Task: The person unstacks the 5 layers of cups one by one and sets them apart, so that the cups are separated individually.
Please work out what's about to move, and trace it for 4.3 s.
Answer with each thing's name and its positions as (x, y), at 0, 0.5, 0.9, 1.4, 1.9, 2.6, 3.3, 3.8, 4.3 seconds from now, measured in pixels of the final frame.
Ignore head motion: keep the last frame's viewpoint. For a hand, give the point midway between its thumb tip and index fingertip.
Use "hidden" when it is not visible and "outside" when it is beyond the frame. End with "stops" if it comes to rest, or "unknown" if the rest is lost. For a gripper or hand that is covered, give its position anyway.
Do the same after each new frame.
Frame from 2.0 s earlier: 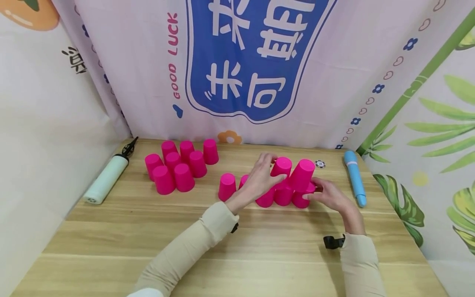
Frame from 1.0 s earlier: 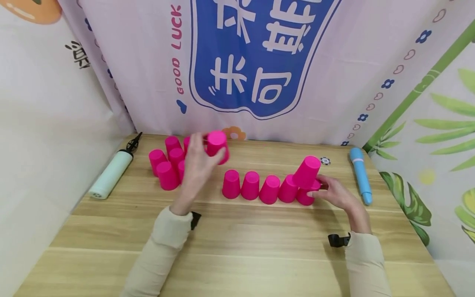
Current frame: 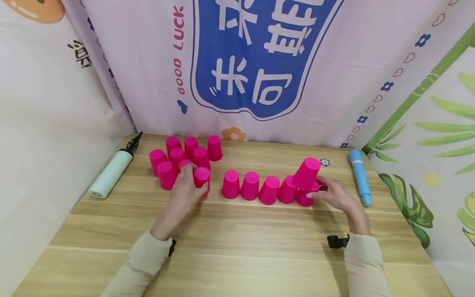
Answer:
pink plastic cup: (307, 173) (307, 173) (307, 173) (307, 173) (310, 170) (239, 164) (156, 181) (173, 188) (175, 185)
left hand: (195, 176) (190, 181) (213, 172) (301, 163) (304, 165) (234, 159) (149, 173) (165, 181) (172, 171)

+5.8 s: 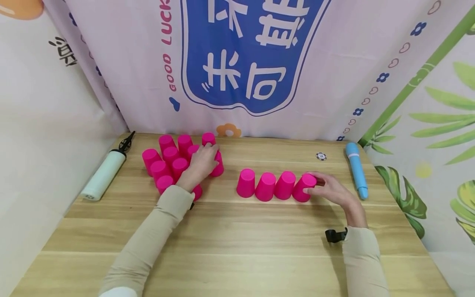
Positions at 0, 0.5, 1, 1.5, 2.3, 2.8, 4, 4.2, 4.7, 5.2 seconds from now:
pink plastic cup: (246, 183) (246, 183) (246, 183) (240, 179) (208, 177) (208, 177) (203, 170) stops
pink plastic cup: (265, 186) (265, 186) (265, 186) (265, 186) (265, 186) (265, 186) (263, 191) (253, 194) (215, 191) (212, 193)
left hand: (212, 155) (210, 151) (244, 170) (238, 173) (206, 164) (204, 165) (263, 184) (252, 185) (215, 185) (209, 187)

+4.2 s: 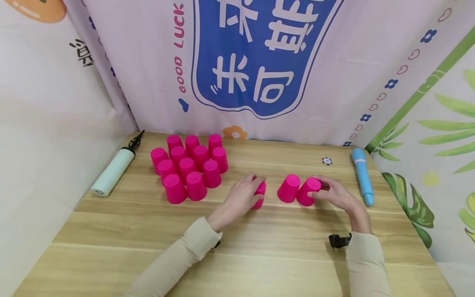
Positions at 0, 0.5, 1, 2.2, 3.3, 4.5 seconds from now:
pink plastic cup: (258, 195) (221, 191) (218, 193) (214, 191) stops
pink plastic cup: (289, 188) (289, 188) (289, 188) (290, 191) (196, 209) hidden
left hand: (257, 187) (221, 185) (215, 187) (288, 184) (192, 202) unknown

